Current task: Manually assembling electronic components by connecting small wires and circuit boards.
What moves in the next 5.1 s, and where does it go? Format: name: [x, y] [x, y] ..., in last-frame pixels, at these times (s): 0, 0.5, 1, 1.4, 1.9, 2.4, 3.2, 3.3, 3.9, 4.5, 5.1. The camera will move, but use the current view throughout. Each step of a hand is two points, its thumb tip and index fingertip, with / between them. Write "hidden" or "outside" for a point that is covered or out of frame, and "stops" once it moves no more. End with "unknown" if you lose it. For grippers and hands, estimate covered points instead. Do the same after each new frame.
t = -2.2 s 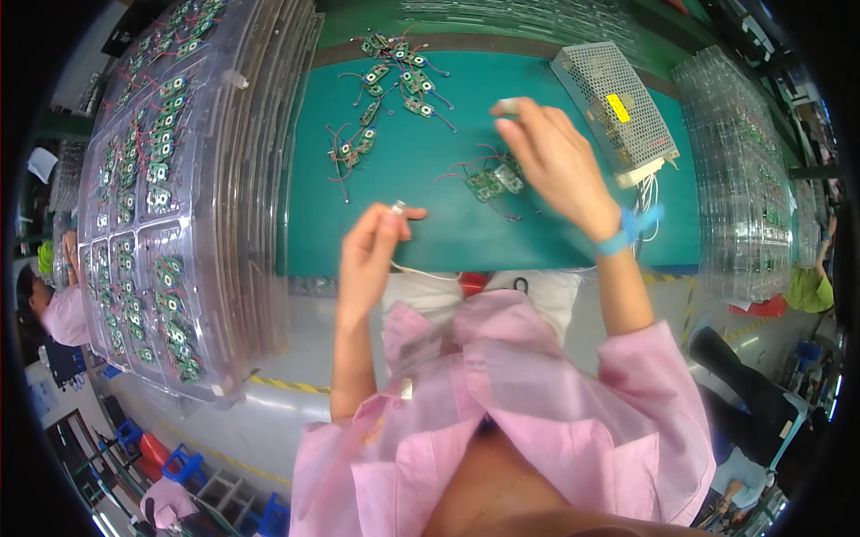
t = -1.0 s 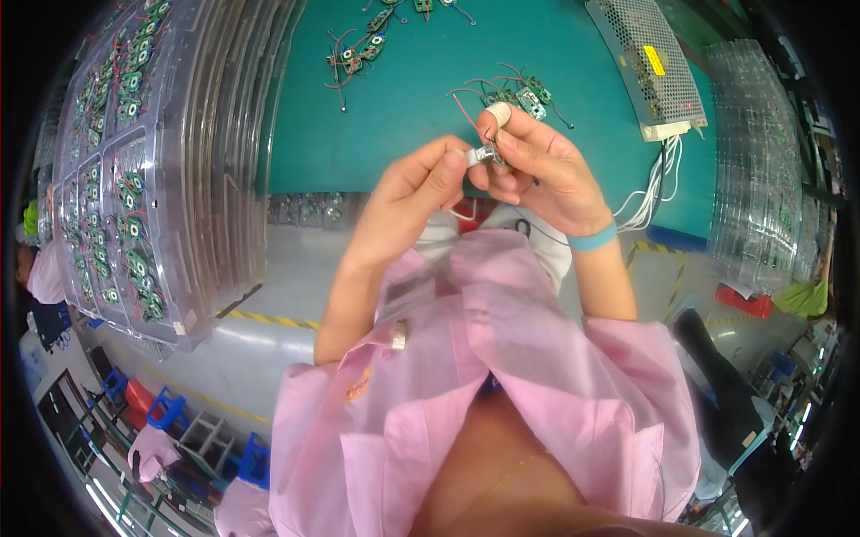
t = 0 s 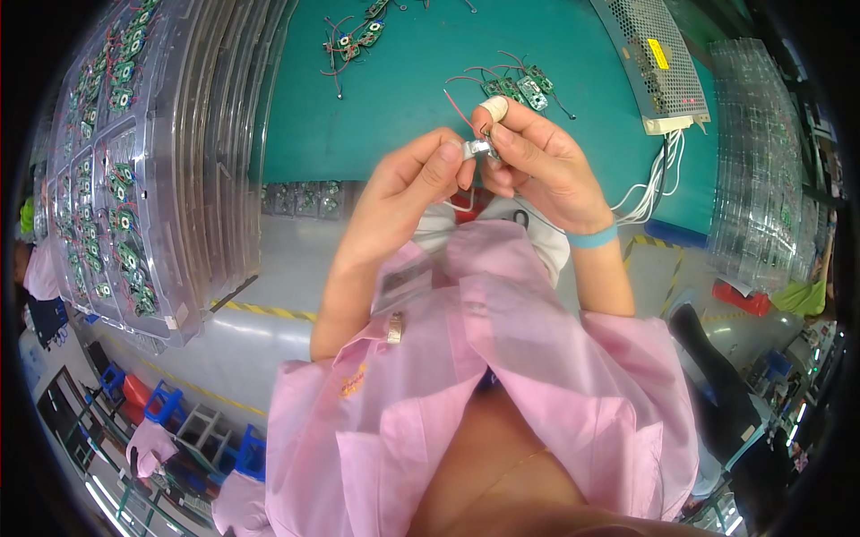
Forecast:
white USB test cable: [470, 149] [456, 159] [450, 145] [469, 178] [480, 205] [481, 143] [372, 67] [373, 72] [336, 156] [313, 156] [436, 161]
small green wired circuit board: [489, 148] [471, 159] [476, 142] [505, 169] [526, 197] [538, 123] [545, 59] stops
small green wired circuit board: [345, 48] [345, 48] [345, 48] [345, 48] [345, 48] [345, 48] [342, 49] [342, 51] [331, 114] [377, 62] [456, 161]
left hand: [454, 144]/[467, 181] [447, 149]/[455, 176] [429, 139]/[443, 171] [444, 164]/[481, 182] [457, 191]/[480, 215] [470, 146]/[467, 163] [365, 82]/[368, 96] [367, 81]/[370, 95] [332, 164]/[352, 175] [305, 167]/[331, 176] [419, 155]/[439, 186]
right hand: [494, 132]/[473, 129] [477, 149]/[458, 149] [494, 117]/[475, 139] [503, 170]/[477, 195] [527, 195]/[481, 217] [576, 79]/[579, 71] [486, 139]/[470, 123] [479, 144]/[461, 128] [381, 120]/[382, 103] [387, 57]/[382, 68] [470, 155]/[446, 153]

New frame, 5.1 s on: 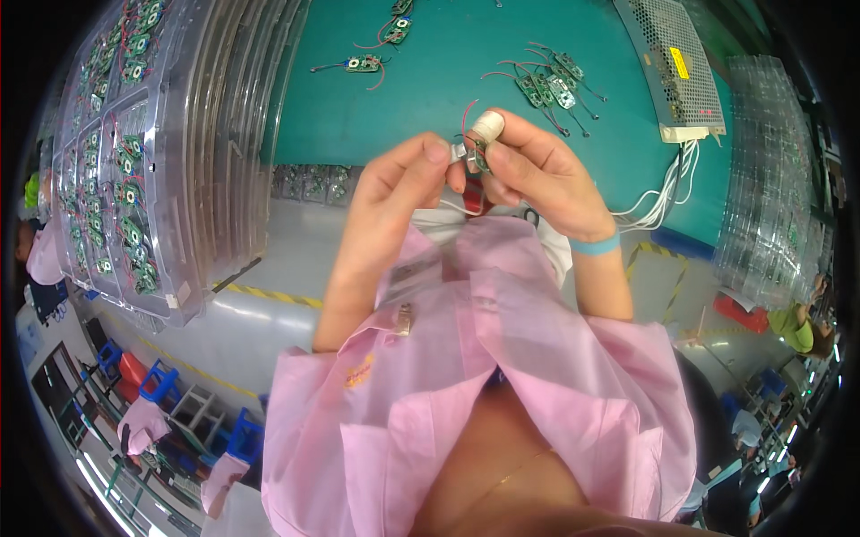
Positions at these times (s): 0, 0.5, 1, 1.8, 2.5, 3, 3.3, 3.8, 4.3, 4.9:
white USB test cable: [456, 152] [462, 172] [437, 152] [376, 160] [385, 148] [361, 148] [348, 148] [386, 136] [429, 134] [429, 133]
small green wired circuit board: [476, 153] [477, 170] [464, 154] [504, 102] [504, 75] [520, 63] stops
small green wired circuit board: [363, 63] [363, 63] [363, 63] [363, 63] [363, 63] [363, 63] [365, 84] [411, 84] [450, 115] [450, 116]
left hand: [438, 144]/[457, 178] [444, 163]/[451, 198] [421, 151]/[435, 178] [367, 159]/[376, 183] [380, 149]/[393, 176] [350, 146]/[367, 174] [337, 147]/[354, 174] [372, 141]/[397, 155] [421, 144]/[442, 142] [420, 143]/[439, 146]
right hand: [490, 148]/[466, 145] [482, 169]/[462, 166] [477, 152]/[468, 175] [503, 122]/[519, 112] [519, 93]/[526, 75] [382, 75]/[380, 51] [380, 88]/[381, 64] [431, 91]/[416, 100] [470, 115]/[455, 128] [469, 117]/[458, 130]

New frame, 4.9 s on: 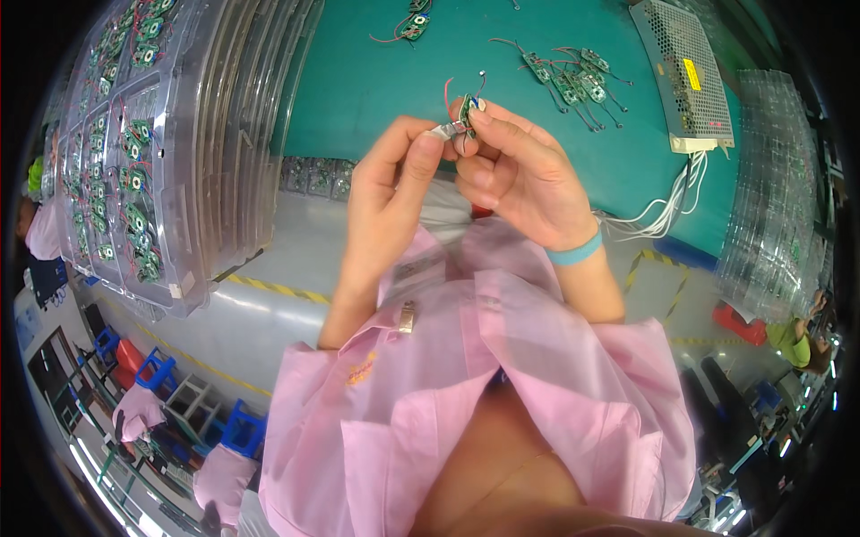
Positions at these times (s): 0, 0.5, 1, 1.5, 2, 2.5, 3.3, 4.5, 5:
white USB test cable: [443, 132] [440, 131] [439, 133] [438, 139] [441, 160] [369, 143] [371, 138] [462, 167] [445, 143]
small green wired circuit board: [468, 115] [465, 114] [456, 115] [462, 138] [532, 131] [523, 92] stops
small green wired circuit board: [415, 27] [415, 27] [415, 27] [415, 27] [415, 27] [415, 27] [410, 58] [474, 168] [468, 141]
left hand: [435, 141]/[453, 145] [435, 141]/[450, 144] [440, 138]/[450, 146] [421, 134]/[432, 171] [426, 154]/[433, 191] [360, 146]/[373, 174] [358, 139]/[380, 164] [454, 160]/[459, 189] [429, 136]/[446, 163]
right hand: [486, 117]/[474, 130] [482, 116]/[471, 128] [470, 118]/[439, 120] [475, 131]/[463, 168] [560, 127]/[549, 173] [530, 75]/[541, 57] [407, 62]/[408, 40] [481, 163]/[462, 166] [479, 139]/[472, 179]

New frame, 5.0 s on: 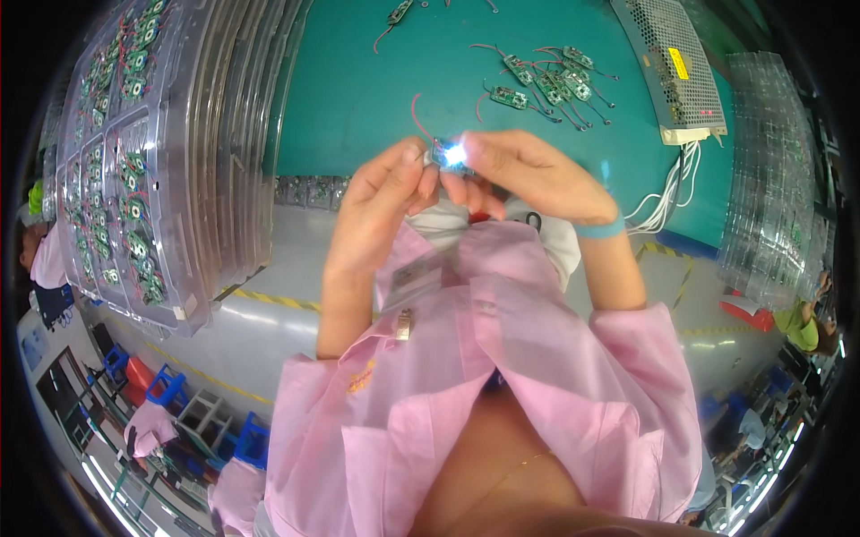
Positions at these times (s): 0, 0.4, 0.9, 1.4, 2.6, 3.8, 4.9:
white USB test cable: [429, 157] [416, 185] [404, 187] [362, 130] [445, 158] [415, 157] [362, 121]
small green wired circuit board: [450, 154] [435, 174] [422, 172] hidden [457, 77] stops
small green wired circuit board: [399, 12] [399, 12] [399, 12] [399, 12] [467, 154] [438, 155] [436, 106]
left hand: [412, 151]/[431, 177] [393, 188]/[421, 202] [380, 188]/[410, 189] [356, 130]/[374, 148] [420, 151]/[442, 175] [395, 153]/[417, 172] [350, 125]/[374, 148]
right hand: [460, 152]/[457, 190] [457, 163]/[464, 218] [438, 173]/[455, 221] [447, 106]/[465, 90] [475, 148]/[457, 159] [441, 150]/[446, 187] [461, 21]/[479, 8]

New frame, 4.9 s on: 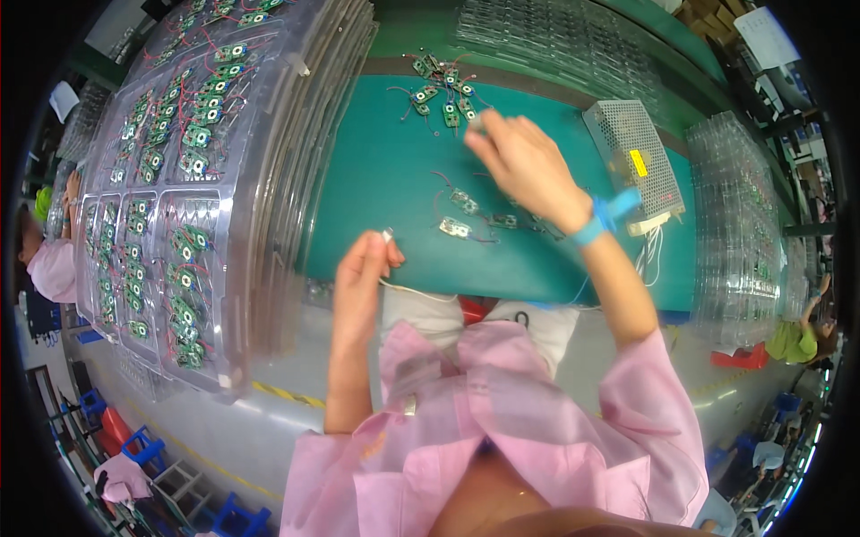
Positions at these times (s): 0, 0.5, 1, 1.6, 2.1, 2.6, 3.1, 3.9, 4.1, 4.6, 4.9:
white USB test cable: [387, 236] [387, 236] [386, 239] [447, 254] [451, 258] [448, 262] [446, 257] [433, 275] [422, 279] [376, 239] [375, 226]
small green wired circuit board: [451, 114] [448, 144] [451, 152] [470, 242] [470, 246] [462, 252] [460, 252] [439, 275] [428, 257] [401, 213] [393, 215]
left hand: [378, 239]/[396, 260] [376, 234]/[390, 260] [379, 239]/[395, 264] [442, 260]/[456, 267] [446, 264]/[461, 271] [444, 267]/[455, 275] [437, 265]/[449, 274] [417, 270]/[428, 292] [397, 272]/[409, 292] [370, 248]/[388, 259] [371, 237]/[391, 244]
right hand: [469, 154]/[483, 142] [447, 145]/[464, 127] [451, 156]/[453, 166] [481, 238]/[470, 247] [485, 239]/[471, 249] [469, 247]/[457, 258] [496, 221]/[466, 226] [455, 257]/[468, 295] [491, 222]/[504, 259] [418, 215]/[424, 205] [406, 222]/[404, 203]

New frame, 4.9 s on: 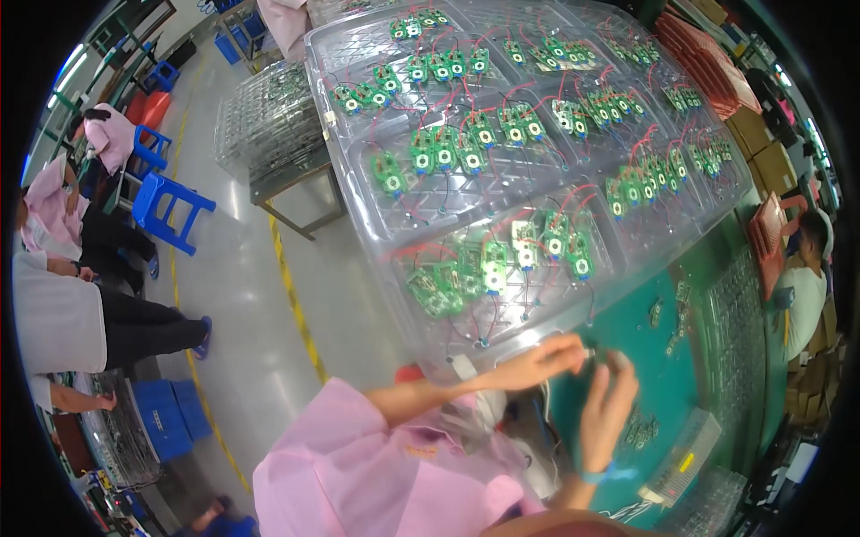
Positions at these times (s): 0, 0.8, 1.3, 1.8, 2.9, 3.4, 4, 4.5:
white USB test cable: [586, 352] [582, 334] [662, 359] [673, 374] [706, 518] [687, 470] hidden hidden
small green wired circuit board: [601, 396] [601, 396] [601, 396] [601, 396] [601, 396] [601, 396] [603, 399] [618, 398]
small green wired circuit board: [592, 353] [594, 352] [591, 353] [592, 349] [585, 340] [585, 342] [586, 341] [579, 390]
left hand: [579, 356]/[576, 369] [580, 351]/[585, 351] [586, 362]/[591, 354] [585, 358]/[593, 351] [568, 349]/[576, 346] [574, 345]/[585, 338] [588, 342]/[597, 328] [577, 389]/[587, 377]
right hand: [598, 371]/[606, 356] [585, 375]/[560, 384] [637, 390]/[614, 391] [645, 403]/[618, 406] [677, 526]/[671, 512] [686, 482]/[684, 482] [607, 416]/[620, 410] [615, 407]/[625, 401]

